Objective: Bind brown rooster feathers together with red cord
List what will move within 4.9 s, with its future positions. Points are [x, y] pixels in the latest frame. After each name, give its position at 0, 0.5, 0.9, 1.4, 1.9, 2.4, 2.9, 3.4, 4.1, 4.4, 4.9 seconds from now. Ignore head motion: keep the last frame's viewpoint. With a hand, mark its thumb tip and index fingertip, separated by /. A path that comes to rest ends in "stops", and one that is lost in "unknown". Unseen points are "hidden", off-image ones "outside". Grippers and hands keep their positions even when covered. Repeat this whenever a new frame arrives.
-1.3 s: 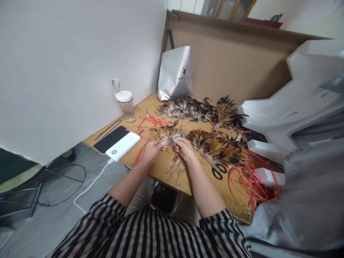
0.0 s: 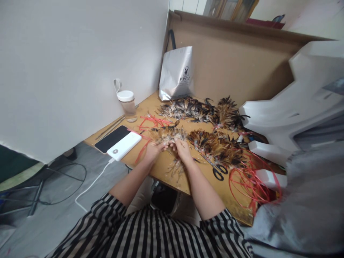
small bunch of brown rooster feathers: [164, 137] [164, 137] [164, 137] [164, 137] [167, 139] [169, 141] [170, 141] [172, 140] [170, 139] [162, 135] [165, 140]
left hand: [167, 144]/[167, 142] [168, 144]/[168, 142] [169, 145]/[168, 144] [169, 145]/[169, 145] [172, 149]/[172, 152] [174, 151]/[173, 155] [174, 152]/[173, 156] [173, 150]/[174, 153] [173, 150]/[172, 153] [165, 141]/[167, 141] [166, 143]/[169, 142]
right hand: [175, 139]/[171, 146] [173, 140]/[173, 146] [170, 141]/[169, 147] [170, 141]/[170, 148] [170, 147]/[173, 150] [169, 148]/[173, 151] [168, 147]/[171, 150] [171, 145]/[173, 147] [168, 145]/[172, 148] [170, 142]/[172, 137] [165, 149]/[169, 135]

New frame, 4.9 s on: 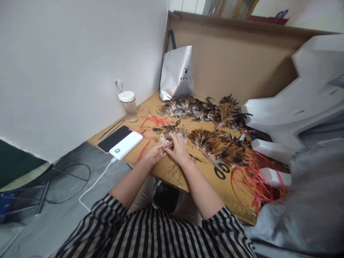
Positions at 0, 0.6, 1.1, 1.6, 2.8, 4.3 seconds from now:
small bunch of brown rooster feathers: [166, 139] [167, 139] [164, 138] [166, 139] [170, 141] [156, 138]
left hand: [166, 142]/[170, 141] [169, 144]/[171, 144] [167, 145]/[169, 144] [171, 149]/[172, 152] [170, 151]/[170, 156] [159, 146]/[160, 147]
right hand: [166, 148]/[169, 134] [168, 147]/[171, 132] [169, 146]/[169, 139] [168, 146]/[173, 150] unknown

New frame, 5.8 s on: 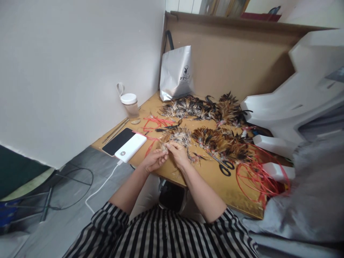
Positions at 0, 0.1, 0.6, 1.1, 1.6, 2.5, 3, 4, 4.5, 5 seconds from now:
small bunch of brown rooster feathers: [163, 143] [163, 143] [160, 143] [161, 143] [162, 143] [162, 142] [166, 141] [179, 163] [178, 160] [164, 137]
short piece of red cord: [149, 148] [149, 148] [149, 148] [149, 148] [149, 148] [149, 148] [149, 148] [146, 151] [151, 139] [179, 135]
left hand: [167, 152]/[167, 154] [167, 152]/[167, 153] [166, 148]/[167, 152] [165, 148]/[167, 150] [167, 150]/[169, 151] [167, 149]/[169, 149] [170, 151]/[171, 154] [173, 167]/[175, 170] [173, 163]/[175, 168] [167, 145]/[168, 143]
right hand: [168, 145]/[165, 146] [168, 145]/[166, 144] [169, 146]/[168, 147] [174, 145]/[174, 144] [175, 144]/[174, 143] [172, 147]/[172, 149] [171, 147]/[172, 149] [155, 144]/[152, 145] [158, 140]/[158, 140] [176, 145]/[176, 144]

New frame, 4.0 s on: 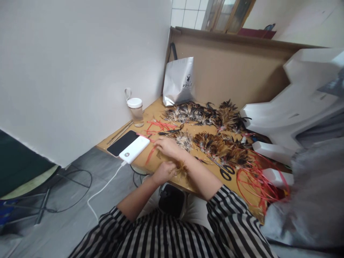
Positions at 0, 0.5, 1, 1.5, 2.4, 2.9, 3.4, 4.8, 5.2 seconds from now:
small bunch of brown rooster feathers: [181, 166] [180, 162] [167, 140] [170, 138] [173, 137] [170, 133] [178, 126] [187, 131] [192, 132]
short piece of red cord: [152, 152] [157, 140] [182, 138] [181, 138] [183, 144] hidden hidden hidden hidden
left hand: [175, 169]/[178, 172] [176, 165]/[177, 170] [170, 147]/[171, 145] [175, 147]/[176, 146] unknown
right hand: [158, 146]/[155, 147] [162, 142]/[161, 143] [179, 147]/[179, 147] [178, 148]/[177, 150] [182, 144]/[182, 147] [205, 132]/[207, 133] [196, 137]/[196, 139] [196, 140]/[194, 140] [196, 139]/[194, 141]

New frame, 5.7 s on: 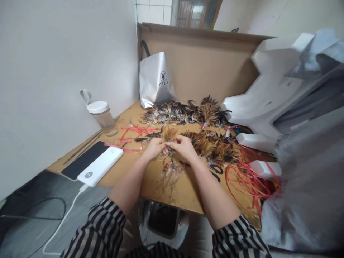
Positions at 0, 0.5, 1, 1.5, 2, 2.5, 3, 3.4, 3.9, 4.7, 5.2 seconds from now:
small bunch of brown rooster feathers: [169, 135] [174, 135] [173, 135] [174, 136] [171, 136] [178, 152] [174, 137] [172, 136] [184, 149] [172, 136] [180, 143]
left hand: [171, 143]/[168, 148] [171, 144]/[170, 148] [170, 143]/[168, 149] [172, 145]/[170, 151] [169, 141]/[168, 146] [174, 152]/[173, 156] [172, 141]/[173, 145] [169, 142]/[168, 149] [176, 149]/[176, 155] [171, 141]/[170, 146] [172, 150]/[170, 155]
right hand: [168, 143]/[173, 145] [171, 139]/[176, 143] [170, 140]/[175, 143] [170, 139]/[174, 143] [175, 142]/[175, 145] [175, 146]/[175, 149] [173, 140]/[175, 143] [172, 144]/[172, 147] [178, 145]/[178, 145] [173, 144]/[172, 146] unknown

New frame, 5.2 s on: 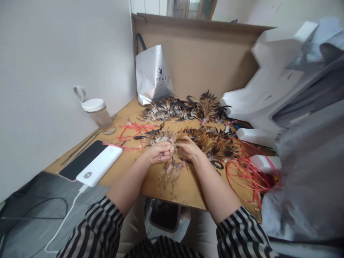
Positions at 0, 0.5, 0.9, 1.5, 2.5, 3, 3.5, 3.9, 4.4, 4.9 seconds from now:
small bunch of brown rooster feathers: [180, 140] [176, 134] [179, 137] [180, 148] [179, 150] stops
left hand: [172, 147]/[170, 152] [170, 142]/[168, 144] [173, 141]/[172, 144] [172, 139]/[174, 142] [173, 145]/[171, 144] [172, 144]/[170, 144] [171, 142]/[169, 142] [173, 144]/[170, 144] [172, 143]/[169, 143] [171, 142]/[169, 142]

